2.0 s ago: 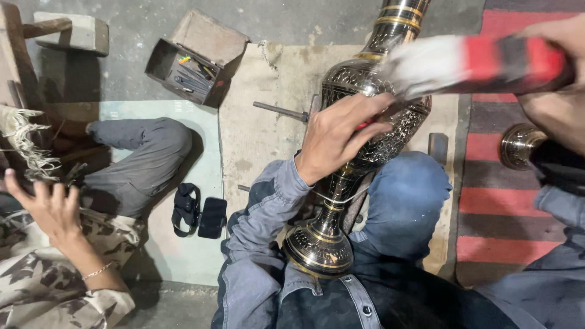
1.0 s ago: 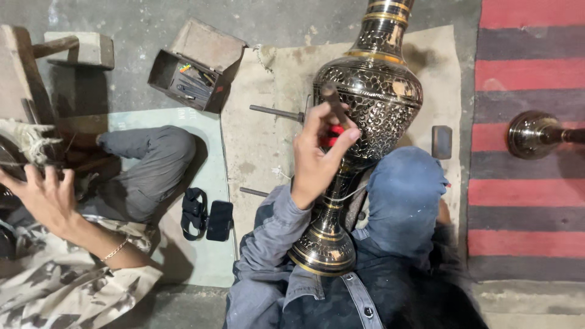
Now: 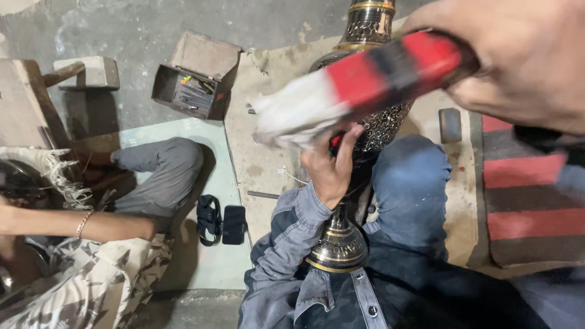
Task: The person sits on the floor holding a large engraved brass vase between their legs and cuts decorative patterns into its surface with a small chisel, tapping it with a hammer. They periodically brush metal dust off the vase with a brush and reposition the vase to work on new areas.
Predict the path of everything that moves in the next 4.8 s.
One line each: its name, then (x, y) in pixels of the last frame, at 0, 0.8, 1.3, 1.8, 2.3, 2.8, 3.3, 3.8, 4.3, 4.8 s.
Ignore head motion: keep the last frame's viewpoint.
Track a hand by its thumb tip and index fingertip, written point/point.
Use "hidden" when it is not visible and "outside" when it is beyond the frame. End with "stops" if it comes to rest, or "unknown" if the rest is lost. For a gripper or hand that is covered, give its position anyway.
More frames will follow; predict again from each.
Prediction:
small metal chisel with red grip: (336, 137) (338, 137) (336, 137) (334, 139) (332, 140) (331, 141) (331, 140) (331, 141) (310, 133) (291, 125)
mallet stick wrapped in red, black and white tape: (370, 80) (367, 83) (376, 83) (371, 83) (374, 89) (360, 96) (364, 86) (369, 85) (360, 96) (414, 109)
left hand: (354, 130)/(343, 123) (356, 131)/(345, 122) (352, 132)/(341, 121) (351, 135)/(343, 126) (348, 135)/(336, 138) (348, 136)/(343, 128) (350, 135)/(340, 127) (349, 134)/(339, 127) (349, 136)/(337, 128) (318, 128)/(302, 114)
right hand: (437, 74)/(417, 40) (431, 75)/(415, 47) (450, 68)/(432, 45) (445, 75)/(431, 51) (434, 84)/(424, 55) (436, 87)/(420, 50) (442, 71)/(435, 52) (428, 76)/(420, 50) (445, 70)/(448, 59) (488, 111)/(495, 92)

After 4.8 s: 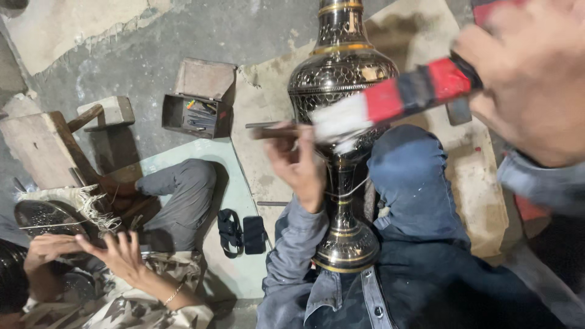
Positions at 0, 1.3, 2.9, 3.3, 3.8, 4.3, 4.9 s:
small metal chisel with red grip: (282, 133) (316, 145) hidden hidden (340, 151) (269, 130) (360, 102)
mallet stick wrapped in red, black and white tape: (398, 99) (330, 97) (377, 148) (356, 148) (420, 168) (448, 108) (489, 56)
left hand: (308, 131)/(291, 121) (336, 142)/(325, 139) (186, 187)/(172, 169) (133, 211)/(111, 204) (350, 157)/(339, 138) (291, 131)/(270, 120) (366, 121)/(362, 84)
right hand: (474, 89)/(475, 69) (412, 69)/(395, 56) (391, 109)/(383, 87) (415, 114)/(397, 83) (485, 134)/(480, 95) (464, 117)/(477, 96) (478, 70)/(486, 54)

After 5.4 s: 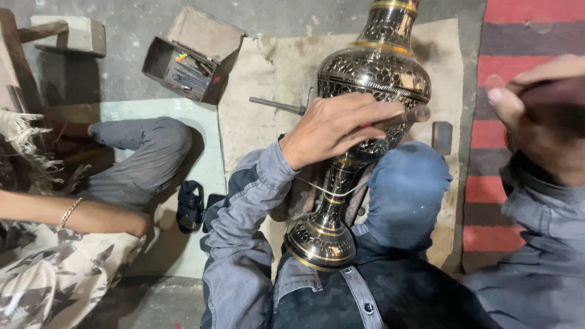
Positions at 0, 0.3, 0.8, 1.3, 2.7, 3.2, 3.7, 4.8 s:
small metal chisel with red grip: (400, 117) (399, 113) (398, 114) (379, 116) (401, 112) (403, 110) (387, 117) (369, 114)
mallet stick wrapped in red, black and white tape: (553, 102) (505, 94) (549, 90) (477, 87) (567, 76) (526, 90) (489, 109) (478, 100)
right hand: (512, 99)/(521, 84) (497, 97)/(503, 80) (477, 86)/(486, 80) (495, 80)/(515, 69) (508, 75)/(528, 64) (490, 89)/(508, 69) (506, 110)/(524, 88) (500, 107)/(516, 85)

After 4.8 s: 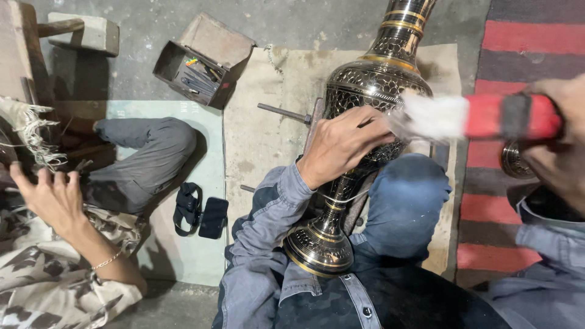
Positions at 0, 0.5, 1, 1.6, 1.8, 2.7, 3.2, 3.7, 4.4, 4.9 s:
small metal chisel with red grip: (379, 124) (307, 94) (341, 114) (332, 121) (332, 126) (336, 123) (341, 119) (346, 121) (288, 105) (370, 145)
mallet stick wrapped in red, black and white tape: (484, 117) (487, 103) (489, 91) (380, 53) (369, 61) (362, 66) (428, 41) (459, 57) (456, 159) (499, 141)
left hand: (389, 140)/(402, 118) (329, 112)/(320, 83) (362, 126)/(346, 98) (356, 127)/(340, 106) (354, 128)/(340, 110) (352, 129)/(341, 106) (354, 131)/(346, 108) (356, 132)/(349, 108) (316, 119)/(300, 97) (375, 160)/(382, 136)
right hand: (505, 125)/(522, 104) (400, 164)/(411, 161) (467, 114)/(493, 105) (457, 47)/(441, 18) (442, 62)/(427, 30) (439, 75)/(431, 38) (423, 74)/(418, 41) (447, 92)/(448, 58) (451, 157)/(456, 148) (456, 150)/(478, 137)

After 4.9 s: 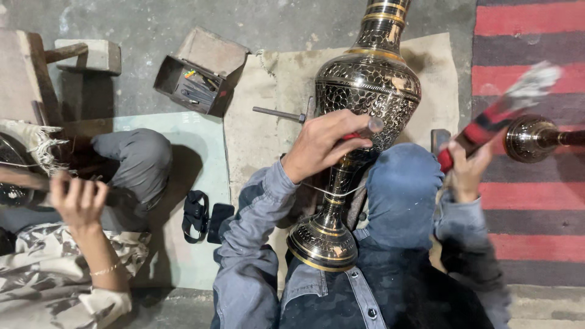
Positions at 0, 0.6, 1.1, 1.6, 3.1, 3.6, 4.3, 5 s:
small metal chisel with red grip: (362, 131) (372, 137) (381, 142) hidden (391, 138) (393, 138) (392, 138) (389, 136)
mallet stick wrapped in red, black and white tape: (494, 119) (423, 137) (518, 146) (456, 123) (522, 116) (547, 117) (510, 137) (480, 127)
left hand: (368, 146)/(373, 121) (369, 149)/(373, 125) (368, 148)/(380, 128) (370, 148)/(379, 129) (375, 148)/(387, 126) (374, 147)/(387, 124) (376, 146)/(389, 126) (372, 143)/(385, 122)
right hand: (452, 132)/(473, 117) (451, 146)/(459, 108) (478, 138)/(480, 116) (479, 114)/(491, 95) (493, 117)/(519, 104) (498, 111)/(515, 101) (503, 123)/(518, 113) (504, 123)/(521, 115)

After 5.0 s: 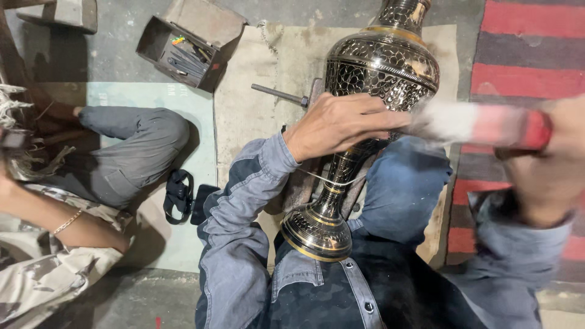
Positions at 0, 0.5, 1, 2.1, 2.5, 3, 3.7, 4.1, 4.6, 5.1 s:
small metal chisel with red grip: (402, 127) (349, 97) (362, 107) hidden hidden (384, 116) (382, 118) (348, 108) (304, 94) (269, 170)
mallet stick wrapped in red, black and white tape: (489, 125) (518, 113) (563, 94) (440, 96) (473, 100) (553, 95) (568, 90) (475, 103) (454, 122) hidden
left hand: (383, 133)/(401, 112) (358, 119)/(355, 86) (371, 126)/(374, 100) (370, 130)/(376, 111) (372, 130)/(378, 108) (375, 129)/(384, 109) (377, 128)/(385, 107) (375, 129)/(385, 108) (321, 95)/(318, 83) (270, 171)/(271, 164)
right hand: (514, 123)/(534, 116) (396, 149)/(406, 148) (484, 97)/(513, 78) (496, 126)/(511, 69) (511, 127)/(501, 82) (481, 98)/(500, 81) (513, 105)/(521, 76) (508, 131)/(527, 84) (489, 138)/(504, 129) (425, 143)/(423, 142)

